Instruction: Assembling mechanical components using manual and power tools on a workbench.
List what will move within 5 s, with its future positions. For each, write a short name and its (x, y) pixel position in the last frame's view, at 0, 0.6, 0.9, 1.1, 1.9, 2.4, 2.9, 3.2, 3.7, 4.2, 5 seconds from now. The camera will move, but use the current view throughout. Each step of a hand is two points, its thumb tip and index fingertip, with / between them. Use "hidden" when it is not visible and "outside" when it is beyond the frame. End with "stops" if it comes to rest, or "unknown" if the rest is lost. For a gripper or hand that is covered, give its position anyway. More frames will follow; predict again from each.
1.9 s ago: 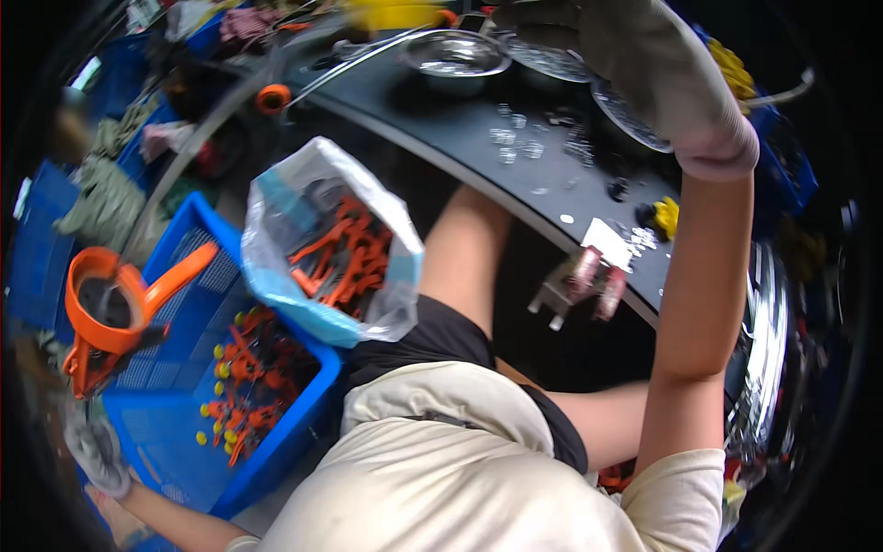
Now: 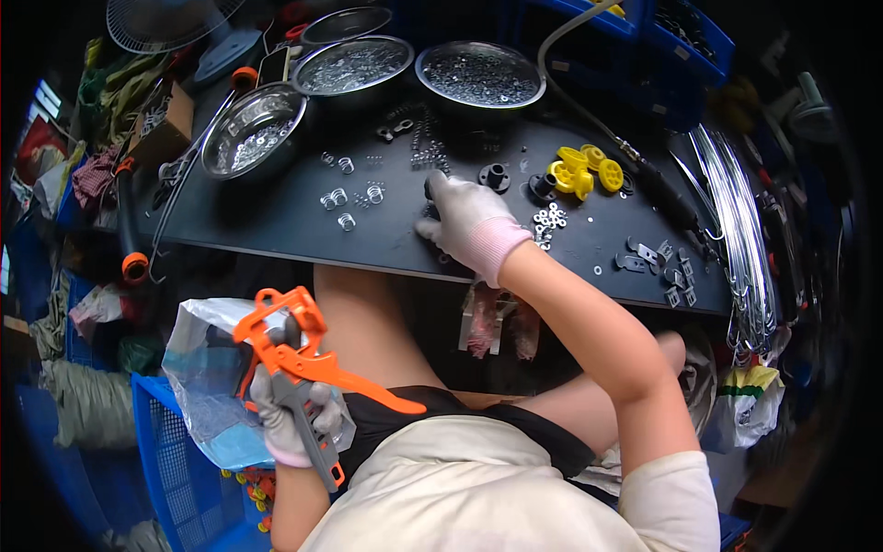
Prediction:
orange caulking gun body with grey grip: (292, 352) (450, 314) (464, 321) (465, 315) (416, 324) (388, 314) (380, 315) (381, 306) (441, 261) (434, 272) (379, 318)
wide steel coil spring: hidden (470, 350) (481, 358) (478, 358) (425, 367) (382, 353) (376, 354) (376, 349) (457, 312) (445, 326) hidden
metal release lever plate: (643, 253) (643, 253) (643, 253) (643, 253) (643, 253) (643, 253) (665, 263) (671, 243) (455, 381) (432, 360) (378, 353)
left hand: (252, 369)/(285, 337) (441, 379)/(445, 315) (450, 376)/(455, 333) (454, 371)/(459, 333) (407, 353)/(414, 351) (382, 336)/(389, 330) (377, 342)/(382, 329) (375, 333)/(384, 321) (438, 311)/(452, 290) (435, 320)/(446, 294) (400, 354)/(386, 317)
right hand: (424, 219)/(442, 201) (459, 371)/(480, 347) (473, 373)/(492, 360) (471, 369)/(490, 359) (452, 386)/(468, 359) (704, 208)/(710, 210) (646, 253)/(653, 241) (656, 229)/(660, 216) (489, 346)/(483, 298) (462, 320)/(481, 302) (745, 249)/(747, 242)

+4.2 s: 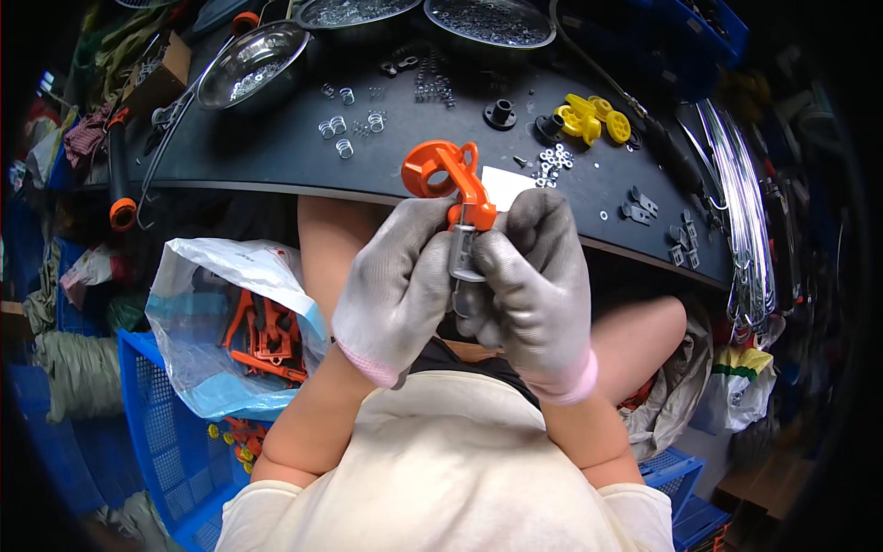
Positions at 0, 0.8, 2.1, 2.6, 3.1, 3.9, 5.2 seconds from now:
orange caulking gun body with grey grip: (455, 186) (367, 240) (421, 112) (419, 136) (316, 259) (348, 279) (400, 272)
metal release lever plate: (465, 257) (350, 279) (434, 159) (450, 195) (340, 301) (356, 316) (382, 322)
hooked steel rod: hidden hidden (565, 258) (540, 291) (449, 373) (464, 374) (487, 352)
small dark metal drive plate: (389, 68) (389, 68) (389, 68) (389, 68) (389, 68) (431, 124) hidden
left hand: (453, 238)/(465, 215) (410, 278)/(394, 243) (459, 195)/(418, 124) (445, 220)/(436, 148) (352, 309)/(322, 266) (376, 330)/(343, 283) (417, 329)/(382, 262)
right hand: (486, 237)/(504, 223) (753, 236)/(754, 230) (616, 384)/(611, 334) (565, 367)/(573, 311) (441, 342)/(429, 314) (429, 113)/(439, 105) (473, 386)/(466, 338)

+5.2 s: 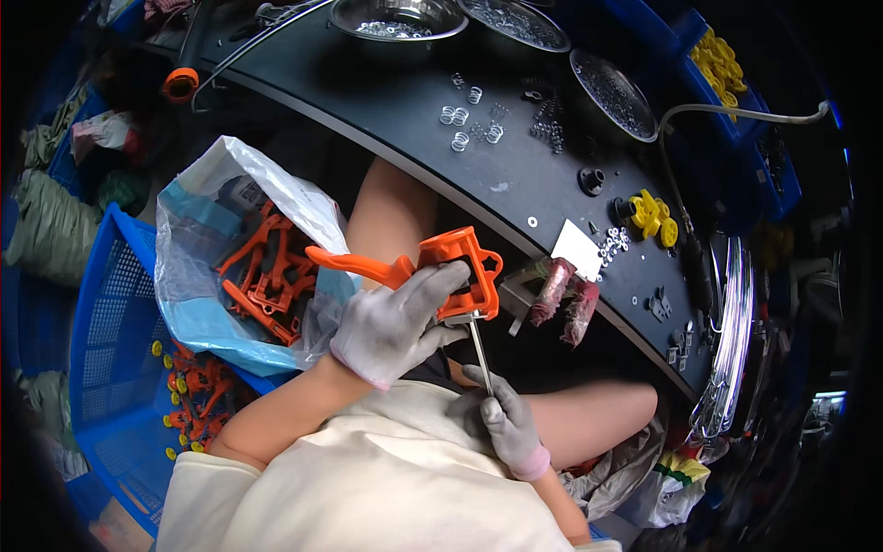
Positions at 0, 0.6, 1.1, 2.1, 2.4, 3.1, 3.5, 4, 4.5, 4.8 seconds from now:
orange caulking gun body with grey grip: (444, 276) (432, 244) (433, 228) (541, 239) (710, 207) (521, 308) (512, 317) stops
metal release lever plate: (459, 319) (451, 294) (455, 277) (573, 311) (723, 300) hidden hidden hidden hidden hidden
hooked steel rod: (487, 379) (484, 359) (493, 343) (552, 319) (672, 282) (537, 299) (532, 300) (532, 300) hidden hidden
tangled bunch of small springs: (548, 130) (548, 130) (548, 130) (548, 130) (548, 130) (548, 130) (548, 130) (540, 129) (677, 300) (653, 345)
orange plastic collar ring: hidden hidden hidden hidden hidden hidden hidden hidden (677, 427) (656, 411)
left hand: (448, 336)/(459, 262) (444, 308)/(452, 247) (450, 292)/(451, 231) (547, 319)/(601, 248) (646, 350)/outside (528, 362)/(586, 300) (533, 157)/(542, 124) (527, 139)/(531, 114) (663, 322)/(675, 276) (639, 359)/(660, 328)
right hand: (483, 406)/(481, 360) (501, 387)/(479, 350) (504, 384)/(473, 343) (575, 313)/(557, 319) (733, 297)/(683, 302) (597, 437)/(598, 439) (544, 423)/(554, 419) (567, 438)/(574, 439) (685, 394)/(692, 374) (672, 350)/(645, 327)

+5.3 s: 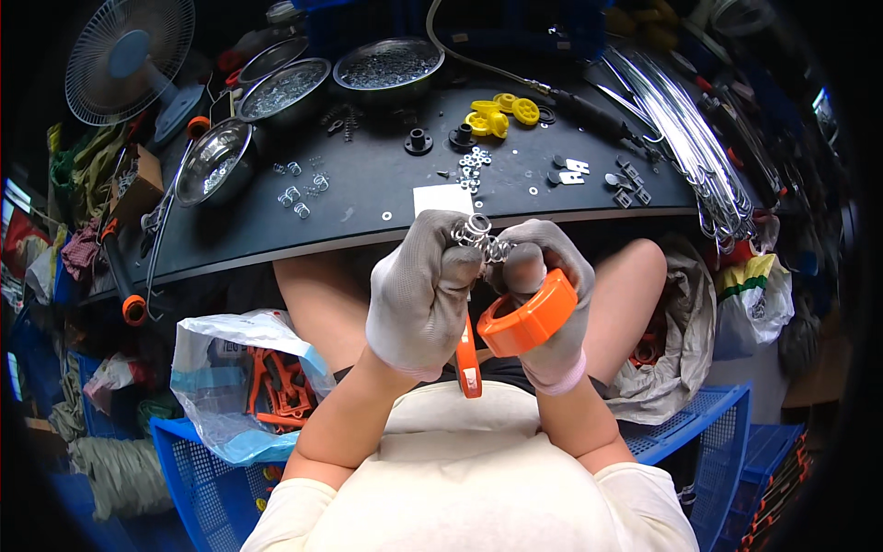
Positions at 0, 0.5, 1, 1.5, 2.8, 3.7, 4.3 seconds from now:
orange caulking gun body with grey grip: (466, 338) (466, 338) (466, 338) (466, 338) (466, 338) (436, 237) (423, 237)
tangled bunch of small springs: (481, 240) (474, 247) (470, 251) (453, 262) (376, 169) stops
orange plastic collar ring: (527, 315) (511, 328) (517, 318) (486, 322) (561, 174) (519, 95) (505, 240)
black ring washer: (545, 116) (545, 116) (545, 116) (545, 116) (545, 116) (509, 194) (481, 254)
left hand: (478, 250)/(468, 236) (455, 235)/(477, 247) (471, 251)/(466, 251) (434, 225)/(434, 227) (450, 259)/(448, 239) (477, 272)/(446, 222) (480, 280)/(429, 207)
right hand: (507, 256)/(496, 256) (487, 271)/(491, 259) (486, 265)/(483, 254) (451, 288)/(436, 281) (529, 136)/(522, 125) (502, 90)/(493, 65) (465, 235)/(455, 214)

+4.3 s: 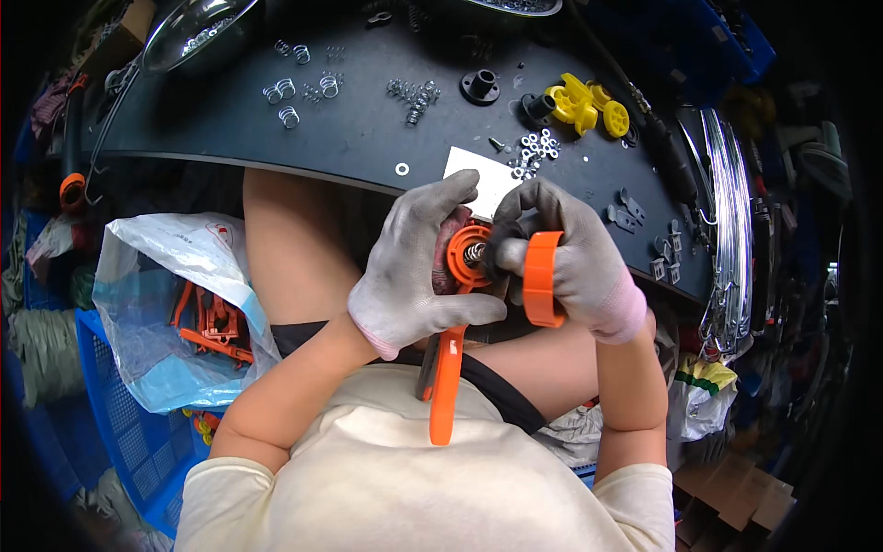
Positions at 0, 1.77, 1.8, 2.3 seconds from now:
orange caulking gun body with grey grip: (465, 269) (494, 274) stops
orange plastic collar ring: (544, 279) (473, 256) stops
black ring washer: (494, 255) (457, 259) stops
left hand: (488, 305)/(468, 186) (477, 301)/(475, 215) stops
right hand: (501, 249)/(497, 211) (616, 120)/(632, 100) (608, 121)/(622, 101) (602, 118)/(612, 98)

